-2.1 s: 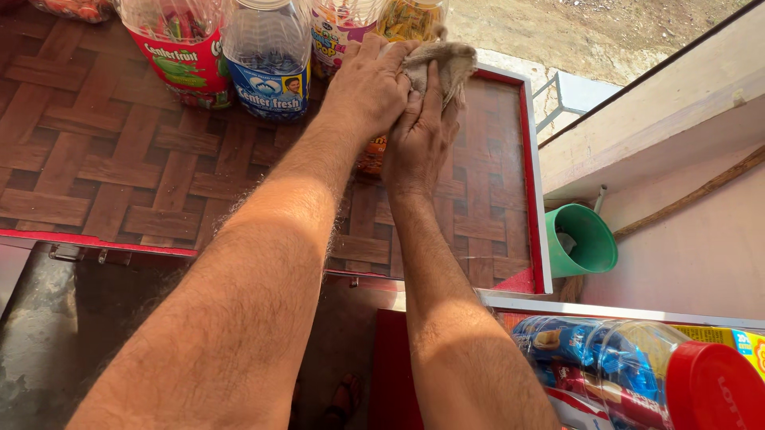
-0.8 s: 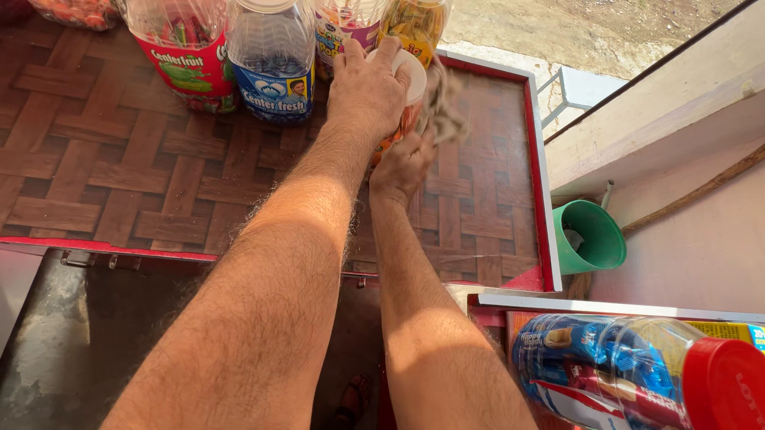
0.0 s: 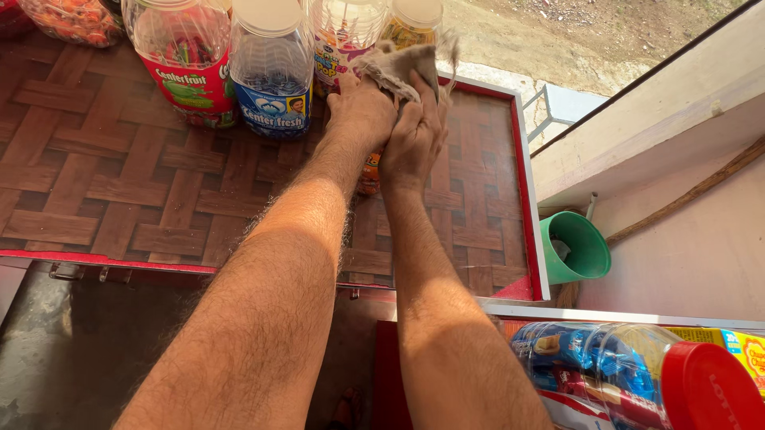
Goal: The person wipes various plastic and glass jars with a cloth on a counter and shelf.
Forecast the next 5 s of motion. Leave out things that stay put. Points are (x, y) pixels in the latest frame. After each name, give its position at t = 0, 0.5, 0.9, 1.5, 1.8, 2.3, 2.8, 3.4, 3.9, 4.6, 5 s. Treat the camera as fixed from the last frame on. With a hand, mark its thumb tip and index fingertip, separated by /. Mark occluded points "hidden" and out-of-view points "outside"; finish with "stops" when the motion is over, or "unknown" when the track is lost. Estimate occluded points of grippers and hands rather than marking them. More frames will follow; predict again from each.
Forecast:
grey-beige wiping cloth: (404, 66) (375, 71) (390, 79) (444, 108) (447, 104) (509, 89) hidden hidden hidden (598, 180) outside
orange-label candy jar with white lid: (373, 161) (378, 163) (375, 163) (405, 171) (413, 150) (471, 127) (495, 81) (490, 44) (492, 46) (508, 91) (508, 91)
left hand: (395, 97)/(382, 72) (388, 106)/(368, 89) (383, 98)/(354, 84) (417, 103)/(385, 94) (417, 79)/(399, 89) (495, 71)/(494, 43) (508, 69)/(471, 43) (495, 32)/(463, 11) (473, 59)/(460, 11) (590, 174)/(569, 156) outside
right hand: (415, 104)/(418, 80) (394, 92)/(394, 68) (391, 94)/(419, 81) (431, 120)/(468, 113) (406, 132)/(459, 75) (459, 101)/(535, 88) (461, 119)/(528, 66) (459, 74)/(512, 31) (448, 108)/(502, 72) (575, 188)/(614, 167) outside

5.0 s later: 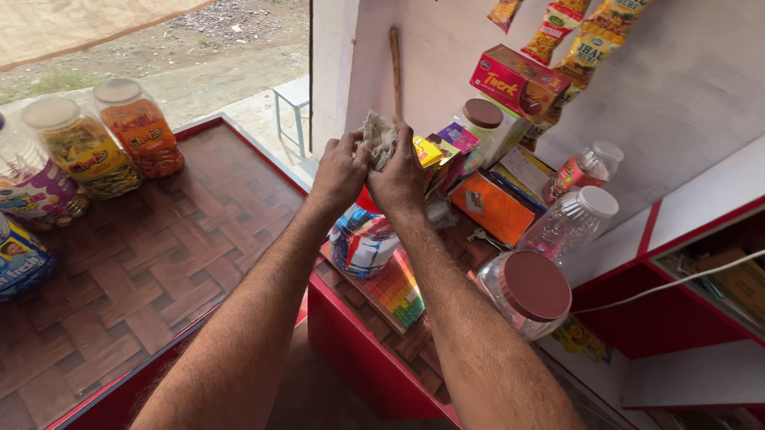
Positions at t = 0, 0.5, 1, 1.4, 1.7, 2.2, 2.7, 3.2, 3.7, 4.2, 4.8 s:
grey-beige wiping cloth: (379, 139) (556, 207) (665, 241) (652, 213) (633, 191) (599, 171) (593, 172) (592, 195) (657, 207) (701, 258) (737, 348)
clear jar with pink-red label and white lid: (581, 173) (581, 173) (581, 173) (581, 173) (581, 173) (581, 173) (573, 167) (573, 188) (626, 197) (656, 237) (665, 311)
left hand: (366, 144)/(359, 136) (541, 210)/(530, 188) (652, 248)/(638, 220) (638, 220)/(626, 189) (620, 197)/(607, 171) (592, 179)/(581, 153) (585, 169)/(565, 160) (587, 185)/(553, 176) (637, 192)/(594, 185) (676, 234)/(616, 223) (684, 307)/(607, 293)
right hand: (362, 155)/(396, 118) (551, 221)/(580, 196) (664, 263)/(696, 235) (651, 229)/(681, 208) (629, 207)/(656, 181) (588, 192)/(616, 154) (589, 172)/(597, 165) (582, 203)/(605, 173) (644, 207)/(667, 187) (686, 262)/(714, 236) (726, 365)/(739, 318)

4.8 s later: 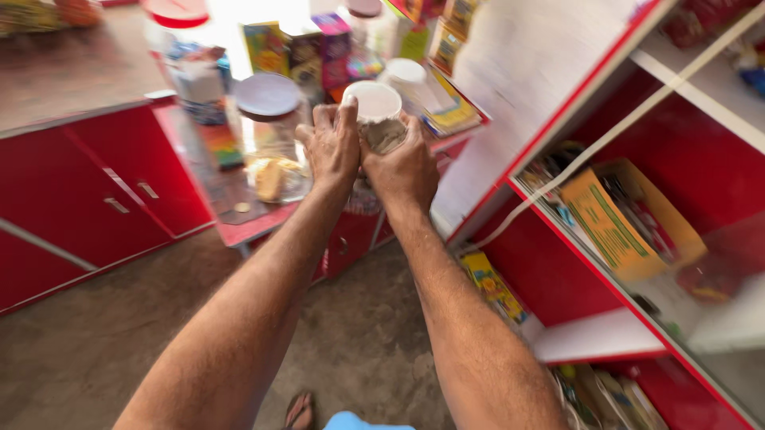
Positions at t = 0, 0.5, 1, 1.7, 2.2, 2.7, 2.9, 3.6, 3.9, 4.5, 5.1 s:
grey-beige wiping cloth: (384, 135) (142, 110) outside outside outside outside outside outside outside stops
clear jar with pink-red label and white lid: (369, 122) (129, 105) outside outside outside (39, 21) (42, 28) (35, 25) (40, 28) (41, 31) (31, 26)
left hand: (353, 98)/(335, 108) (96, 80)/(95, 94) outside outside (27, 7)/outside (51, 6)/outside (52, 6)/outside (50, 15)/outside (48, 10)/outside outside outside
right hand: (354, 134)/(401, 117) (97, 125)/(171, 94) outside outside outside outside outside outside outside outside outside

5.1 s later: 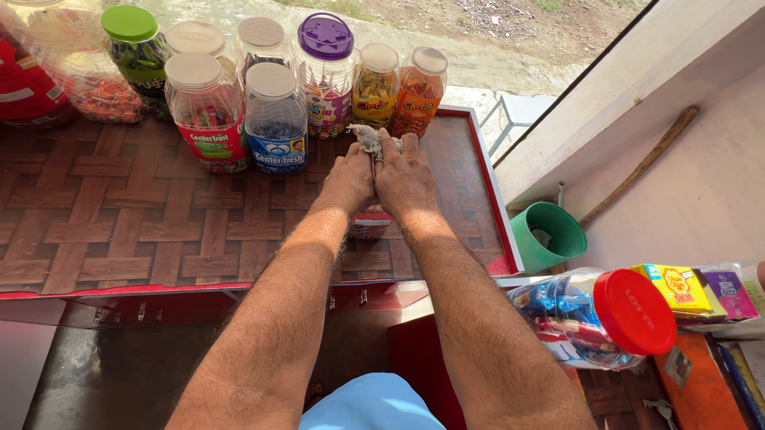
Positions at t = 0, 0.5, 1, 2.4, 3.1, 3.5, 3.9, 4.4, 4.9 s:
grey-beige wiping cloth: (366, 139) (370, 142) (375, 125) (352, 109) (398, 129) (415, 141) (407, 156) (403, 174) (402, 160)
clear jar with pink-red label and white lid: (371, 209) (373, 208) (363, 193) (352, 188) (383, 180) (385, 171) (378, 162) (386, 158) (385, 161)
left hand: (388, 186)/(374, 154) (378, 164)/(363, 132) (372, 165)/(377, 138) (356, 142)/(354, 120) (406, 154)/(386, 129) (390, 146)/(384, 131) (376, 126)/(367, 113) (390, 134)/(365, 114) (389, 128)/(380, 109)
right hand: (378, 161)/(384, 131) (380, 160)/(387, 129) (386, 144)/(388, 123) (368, 131)/(369, 122) (419, 134)/(419, 129) (414, 160)/(432, 150) (393, 166)/(414, 155) (404, 170)/(405, 168) (405, 161)/(410, 155)

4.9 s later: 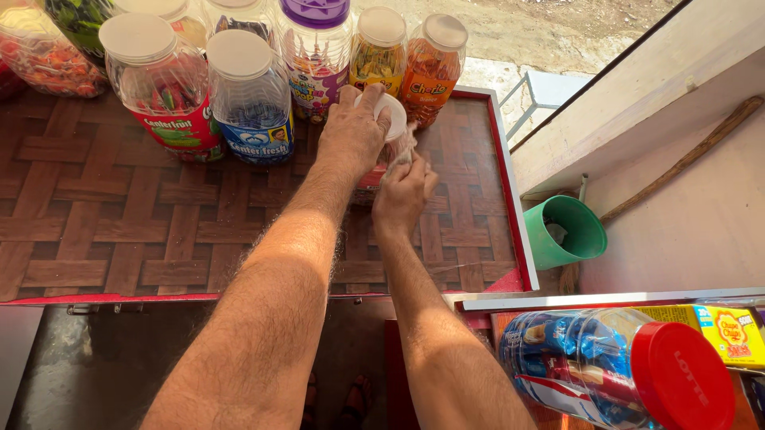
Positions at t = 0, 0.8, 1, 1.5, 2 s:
grey-beige wiping cloth: (403, 149) (404, 150) (391, 91) (368, 78) (400, 120)
clear jar with pink-red label and white lid: (381, 149) (376, 150) (356, 180) (363, 179) (363, 169)
left hand: (389, 108)/(379, 80) (376, 106)/(375, 84) (383, 113)/(378, 86) (381, 79)/(357, 76) (407, 105)/(358, 86)
right hand: (407, 153)/(414, 142) (415, 149)/(419, 140) (377, 130)/(381, 112) (375, 93)/(395, 80) (351, 167)/(400, 136)

